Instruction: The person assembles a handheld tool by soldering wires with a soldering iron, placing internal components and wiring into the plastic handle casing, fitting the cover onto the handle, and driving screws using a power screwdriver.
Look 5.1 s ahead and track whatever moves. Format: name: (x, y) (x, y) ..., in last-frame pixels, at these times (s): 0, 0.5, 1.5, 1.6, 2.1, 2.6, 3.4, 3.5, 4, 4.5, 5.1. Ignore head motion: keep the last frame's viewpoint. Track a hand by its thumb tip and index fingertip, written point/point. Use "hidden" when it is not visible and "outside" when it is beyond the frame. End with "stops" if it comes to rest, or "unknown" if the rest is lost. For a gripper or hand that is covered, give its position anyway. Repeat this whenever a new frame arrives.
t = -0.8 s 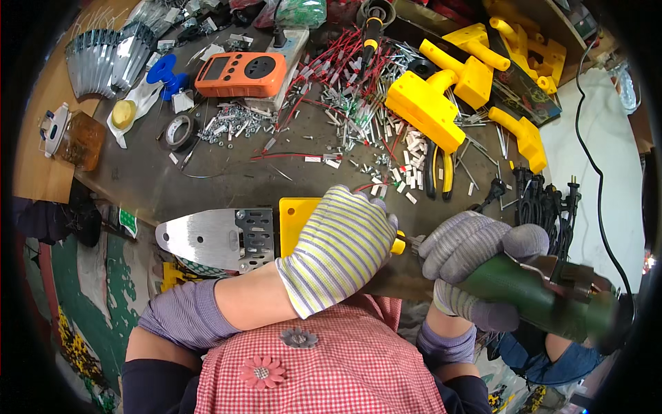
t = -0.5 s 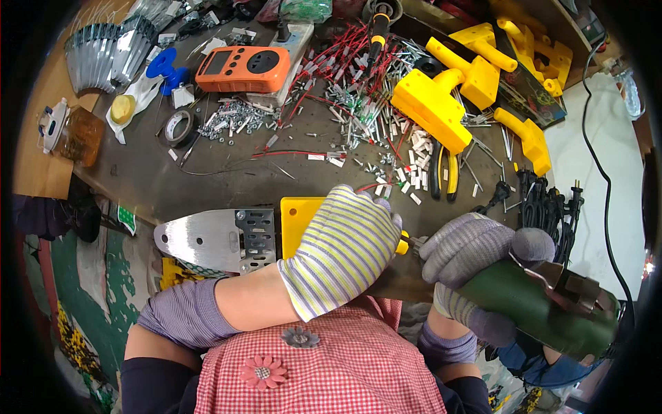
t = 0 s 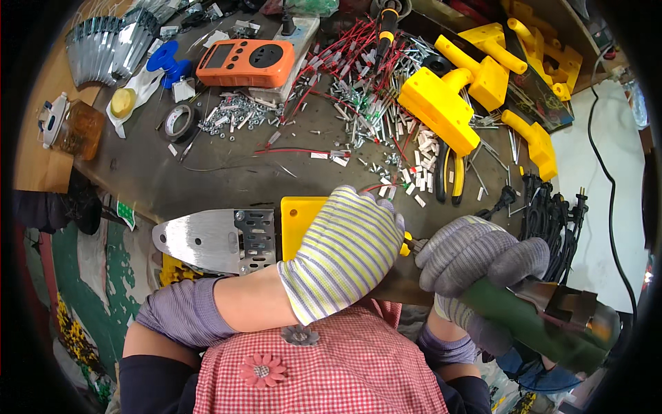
yellow pipe welding tool with metal plate: (295, 228) (303, 259) (305, 247) (307, 259) (320, 252) (323, 285) (325, 282) (329, 282) (329, 280) (305, 253) (306, 253)
green power screwdriver: (514, 305) (514, 312) (402, 413) outside outside outside (380, 403) (444, 395) (424, 385) (486, 313) (490, 236)
left hand: (386, 257)/(384, 224) (367, 233)/(367, 183) (332, 229)/(320, 179) (330, 238)/(321, 187) (339, 233)/(328, 190) (342, 269)/(354, 217) (335, 272)/(348, 230) (339, 274)/(348, 232) (336, 276)/(344, 230) (314, 247)/(315, 201) (301, 242)/(299, 199)
right hand: (480, 375)/(504, 271) (485, 346)/(529, 203) outside/(378, 384) outside/(379, 396) (363, 410)/(342, 383) outside outside/(352, 407) outside (397, 396)/(380, 374) (595, 320)/(580, 319) (560, 239)/(542, 212)

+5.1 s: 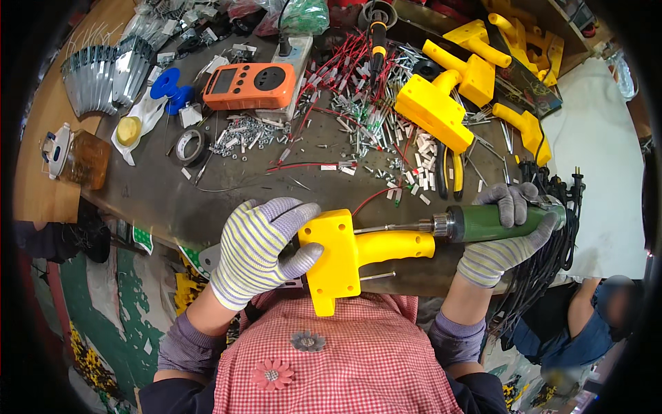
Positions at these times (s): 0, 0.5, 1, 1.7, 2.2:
green power screwdriver: (491, 223) (463, 214) stops
left hand: (318, 250)/(312, 210) (320, 250)/(313, 211) (263, 211)/(266, 178) (247, 169)/(243, 169) (286, 246)/(280, 241)
right hand: (558, 216)/(537, 193) (539, 200)/(507, 175) stops

